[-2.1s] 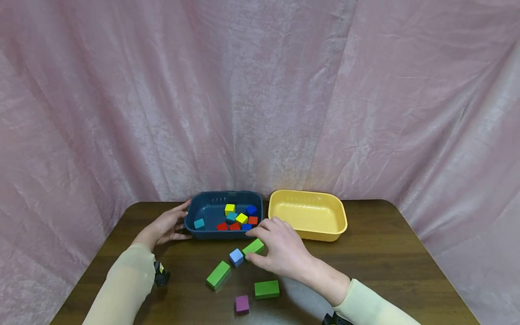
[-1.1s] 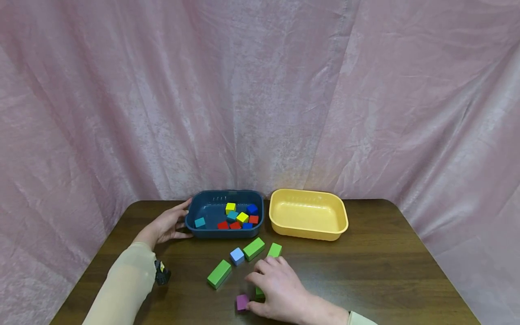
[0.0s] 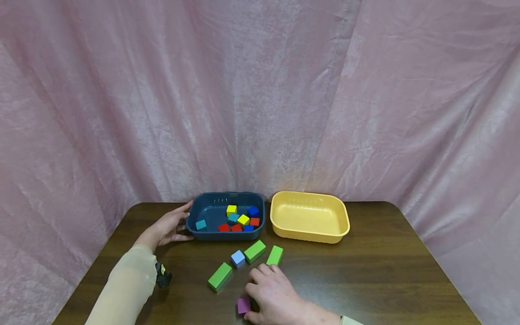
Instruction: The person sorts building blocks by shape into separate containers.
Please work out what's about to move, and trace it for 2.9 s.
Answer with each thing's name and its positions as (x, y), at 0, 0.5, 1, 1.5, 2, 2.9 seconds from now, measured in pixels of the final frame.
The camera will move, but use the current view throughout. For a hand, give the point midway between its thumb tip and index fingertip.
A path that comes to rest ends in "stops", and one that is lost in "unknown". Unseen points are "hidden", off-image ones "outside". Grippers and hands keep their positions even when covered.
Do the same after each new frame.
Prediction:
purple cube: (244, 306) (244, 306) (243, 289) (242, 262) (241, 239) (238, 200)
right hand: (244, 306) (244, 307) (242, 288) (242, 264) (241, 241) (238, 202)

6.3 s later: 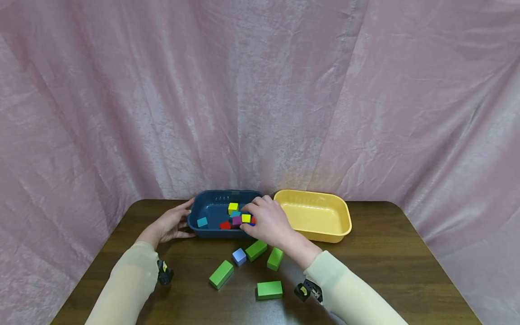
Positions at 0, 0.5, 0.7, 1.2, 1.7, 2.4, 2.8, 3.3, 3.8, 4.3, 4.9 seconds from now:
light blue cube: (239, 257) (239, 257) (239, 257) (239, 257) (238, 257) (238, 257) (237, 256) (237, 244) (245, 223) (252, 208) (254, 193)
right hand: (240, 219) (238, 234) (238, 241) (237, 255) (235, 256) (235, 255) (234, 254) (234, 243) (243, 223) (250, 208) (251, 193)

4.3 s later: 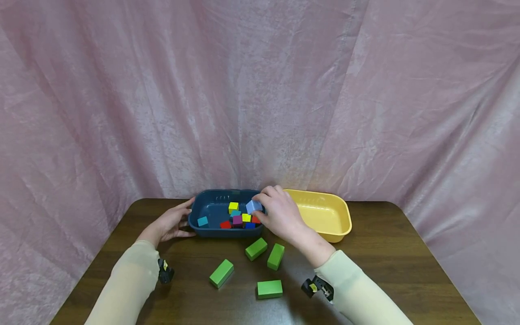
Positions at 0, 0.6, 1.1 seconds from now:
light blue cube: (253, 207) (254, 192) (253, 191)
right hand: (251, 207) (251, 192) (250, 190)

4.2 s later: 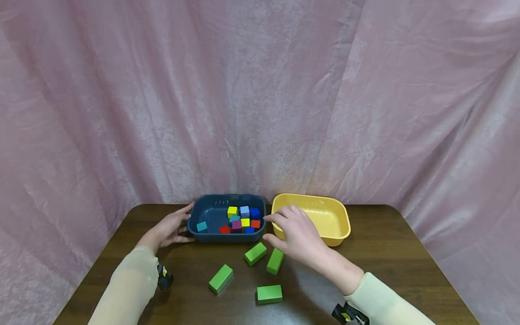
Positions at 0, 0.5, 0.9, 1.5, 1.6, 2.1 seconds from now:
right hand: (262, 228) (275, 237) (303, 231) (344, 211) (346, 208) (346, 206)

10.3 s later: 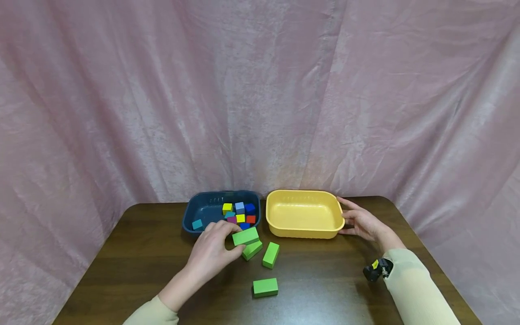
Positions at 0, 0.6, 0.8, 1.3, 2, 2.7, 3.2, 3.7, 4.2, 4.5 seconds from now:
green rectangular block: (245, 237) (261, 230) (267, 224) (273, 216) (278, 207) (284, 209) (286, 212) (286, 222) stops
left hand: (241, 240) (257, 233) (263, 227) (269, 217) (272, 207) (279, 210) (282, 210) (281, 201) (280, 198) (278, 198)

